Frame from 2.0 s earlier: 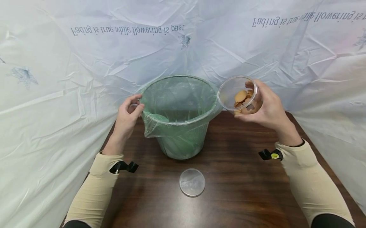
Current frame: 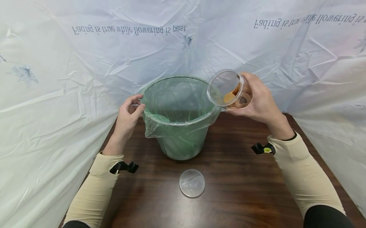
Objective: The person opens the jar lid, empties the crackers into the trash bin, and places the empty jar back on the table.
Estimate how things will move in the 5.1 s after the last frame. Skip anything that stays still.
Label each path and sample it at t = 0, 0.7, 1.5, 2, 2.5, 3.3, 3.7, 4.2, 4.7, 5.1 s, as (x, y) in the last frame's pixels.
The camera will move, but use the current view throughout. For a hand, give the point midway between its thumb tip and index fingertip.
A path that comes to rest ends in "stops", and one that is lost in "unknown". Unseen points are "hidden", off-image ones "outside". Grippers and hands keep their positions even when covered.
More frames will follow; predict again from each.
clear plastic jar: (230, 90) (227, 87) (225, 86) (223, 86) stops
bunch of round crackers: (237, 97) (234, 95) (233, 93) (231, 92) (229, 91) (224, 90) stops
right hand: (234, 93) (231, 90) (229, 89) (227, 89) (225, 87) stops

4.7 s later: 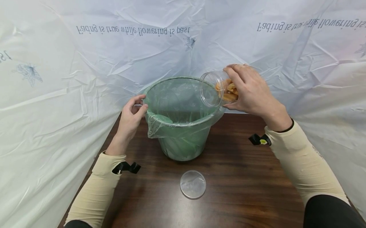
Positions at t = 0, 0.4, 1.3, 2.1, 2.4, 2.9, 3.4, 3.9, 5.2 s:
clear plastic jar: (225, 87) (225, 87) (226, 86) (225, 85) (225, 85) (224, 83) (223, 82) (222, 79) (222, 77)
bunch of round crackers: (228, 91) (229, 90) (228, 89) (225, 87) (225, 87) (223, 86) (223, 85) (221, 86) (221, 81)
right hand: (227, 87) (227, 88) (227, 88) (224, 85) (224, 84) (223, 83) (222, 81) (220, 79) (220, 76)

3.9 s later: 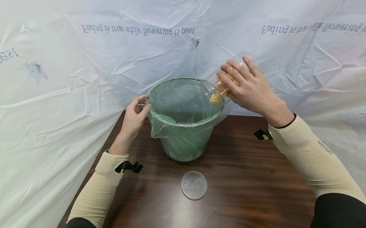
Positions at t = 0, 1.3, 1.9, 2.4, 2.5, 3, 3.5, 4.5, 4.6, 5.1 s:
clear plastic jar: (226, 80) (226, 79) (225, 77) (223, 77) (223, 77) (221, 76) (220, 75) (217, 76) stops
bunch of round crackers: (225, 87) (226, 83) (225, 82) (223, 81) (222, 81) (219, 80) (218, 79) stops
right hand: (225, 81) (225, 77) (223, 77) (220, 77) (219, 77) (218, 76) (214, 74) (211, 75) stops

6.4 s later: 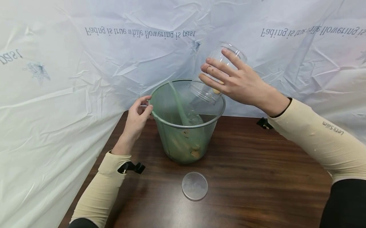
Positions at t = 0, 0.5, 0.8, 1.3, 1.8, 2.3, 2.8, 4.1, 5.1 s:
clear plastic jar: (218, 73) (214, 73) (210, 75) (208, 76) (206, 80) (203, 87) (201, 89) (207, 85) (222, 76)
right hand: (209, 77) (205, 76) (201, 78) (199, 80) (196, 84) (191, 89) (191, 94) (198, 87) (218, 73)

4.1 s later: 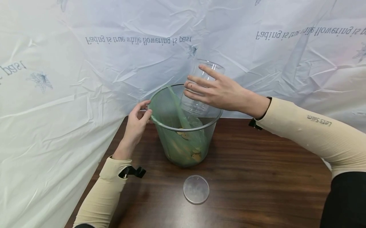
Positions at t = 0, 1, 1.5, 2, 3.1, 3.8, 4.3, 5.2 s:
clear plastic jar: (203, 88) (217, 79) (223, 76) (226, 77) (237, 78) (243, 78) (248, 78) (254, 78)
right hand: (195, 91) (213, 76) (220, 75) (224, 77) (239, 76) (250, 76) (255, 79) (261, 82)

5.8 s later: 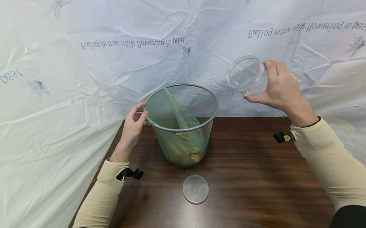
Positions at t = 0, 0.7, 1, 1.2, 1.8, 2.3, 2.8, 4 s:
clear plastic jar: (250, 77) (255, 78) (258, 79) (259, 80) (263, 85) (263, 89) (264, 94) (265, 104)
right hand: (257, 81) (262, 83) (266, 82) (267, 83) (271, 87) (271, 91) (271, 95) (271, 105)

